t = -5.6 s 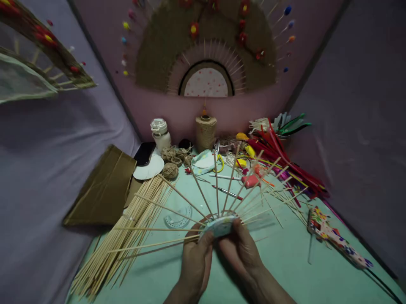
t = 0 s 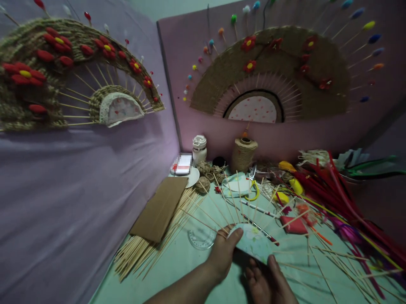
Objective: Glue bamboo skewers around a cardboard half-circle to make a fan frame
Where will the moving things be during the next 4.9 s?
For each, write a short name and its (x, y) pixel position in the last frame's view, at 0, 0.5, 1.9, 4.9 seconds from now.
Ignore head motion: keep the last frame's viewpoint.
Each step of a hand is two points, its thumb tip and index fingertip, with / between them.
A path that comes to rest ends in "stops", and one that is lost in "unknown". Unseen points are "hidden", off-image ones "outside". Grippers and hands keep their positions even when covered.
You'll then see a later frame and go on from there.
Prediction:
half-circle fan frame with bamboo skewers: (252, 241) (256, 252) (244, 232) (244, 235)
left hand: (242, 228)/(247, 230) (244, 234)/(253, 243) (245, 240)/(249, 232) (234, 234)/(242, 241)
right hand: (264, 255)/(260, 250) (263, 256)/(258, 244) (257, 233)/(249, 233) unknown

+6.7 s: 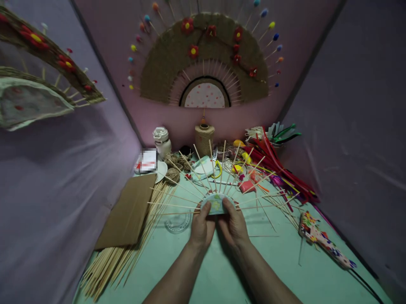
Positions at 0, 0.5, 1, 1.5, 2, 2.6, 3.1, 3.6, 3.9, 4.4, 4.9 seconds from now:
half-circle fan frame with bamboo skewers: (216, 203) (214, 204) (212, 203) (217, 196) (215, 194) (215, 195) (213, 199) (214, 201) stops
left hand: (209, 201)/(211, 197) (207, 199)/(209, 196) (204, 197)/(206, 194) (211, 200)/(211, 196) (208, 198)/(204, 190) (212, 201)/(204, 190) (208, 201)/(204, 197) stops
right hand: (224, 198)/(221, 196) (221, 198)/(219, 196) (221, 198)/(224, 204) (228, 195)/(228, 189) (220, 201)/(223, 186) (220, 201)/(225, 189) (218, 203)/(220, 198) (219, 201)/(219, 197) (216, 203)/(216, 198) (215, 203)/(216, 196) (219, 200)/(217, 197)

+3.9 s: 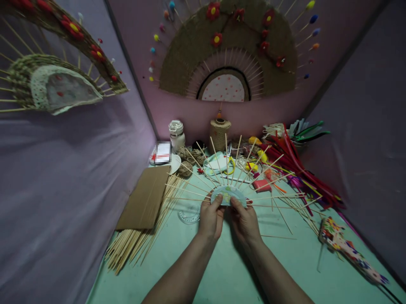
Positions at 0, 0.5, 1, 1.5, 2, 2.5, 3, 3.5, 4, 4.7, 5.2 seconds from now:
half-circle fan frame with bamboo skewers: (228, 196) (226, 197) (227, 196) (229, 193) (231, 191) (228, 192) (236, 192) (315, 234) (271, 231) (236, 246) (254, 276)
clear plastic protractor: (189, 215) (189, 215) (189, 215) (189, 215) (189, 215) (189, 215) (189, 215) (192, 212) (196, 197) (196, 207) (196, 207)
left hand: (222, 194)/(220, 188) (220, 191)/(220, 189) (221, 192)/(221, 188) (223, 192)/(221, 187) (225, 194)/(222, 187) (223, 194)/(221, 191) (226, 199)/(224, 194) (203, 232)/(199, 211) (201, 212)/(202, 201) (221, 240)/(223, 234) (251, 286)/(240, 259)
right hand: (232, 197)/(232, 192) (231, 197)/(231, 190) (236, 195)/(233, 192) (242, 191)/(237, 190) (242, 190)/(236, 188) (235, 193)/(233, 192) (247, 194)/(245, 194) (339, 247)/(333, 245) (292, 241)/(281, 238) (264, 260)/(256, 239) (285, 294)/(271, 273)

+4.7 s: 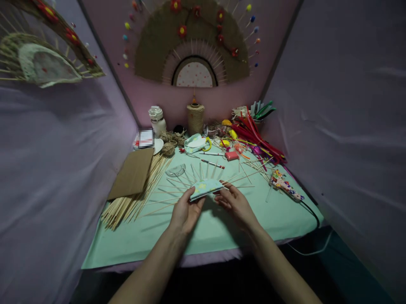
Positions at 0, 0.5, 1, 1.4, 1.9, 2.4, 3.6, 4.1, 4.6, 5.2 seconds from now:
half-circle fan frame with bamboo skewers: (206, 188) (213, 195) (230, 175) (199, 173) (178, 144) (180, 143) (185, 151) (196, 162) (197, 160) (194, 164)
left hand: (195, 188)/(197, 184) (210, 198)/(205, 190) (205, 190)/(189, 191) (200, 177)/(181, 160) (175, 146)/(173, 137) (175, 143)/(178, 137) (182, 153)/(175, 142) (196, 168)/(180, 150) (194, 165)/(182, 154) (188, 162)/(190, 161)
right hand: (220, 188)/(220, 183) (229, 197)/(225, 195) (250, 170)/(240, 176) (219, 169)/(216, 172) (204, 210)/(201, 192) (189, 167)/(189, 155) (242, 181)/(237, 180) (211, 170)/(208, 174) (203, 160)/(201, 159) (202, 164)/(201, 164)

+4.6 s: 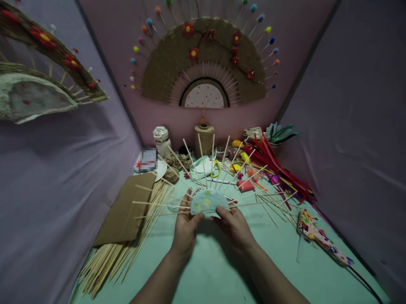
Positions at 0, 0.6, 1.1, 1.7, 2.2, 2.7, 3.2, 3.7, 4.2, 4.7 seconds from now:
half-circle fan frame with bamboo skewers: (209, 202) (204, 204) (175, 216) (218, 252) (219, 249) stops
pale green fabric scrap: (202, 166) (202, 166) (202, 166) (202, 166) (202, 166) (202, 166) (195, 169) (237, 128) (232, 140) (232, 140)
strand of jute twine: hidden hidden hidden hidden (190, 155) (206, 148) (202, 151) (198, 154) (194, 156) (195, 140)
left hand: (205, 211)/(190, 190) (196, 203)/(199, 199) (163, 211)/(163, 212) (208, 254)/(209, 248) unknown
right hand: (217, 206)/(213, 199) (214, 207)/(212, 203) (241, 206)/(244, 222) (229, 170)/(232, 174) (188, 155)/(190, 152) (206, 147)/(207, 145) (202, 171)/(198, 164) (242, 130)/(241, 125) (192, 158)/(199, 161) (194, 136)/(194, 138)

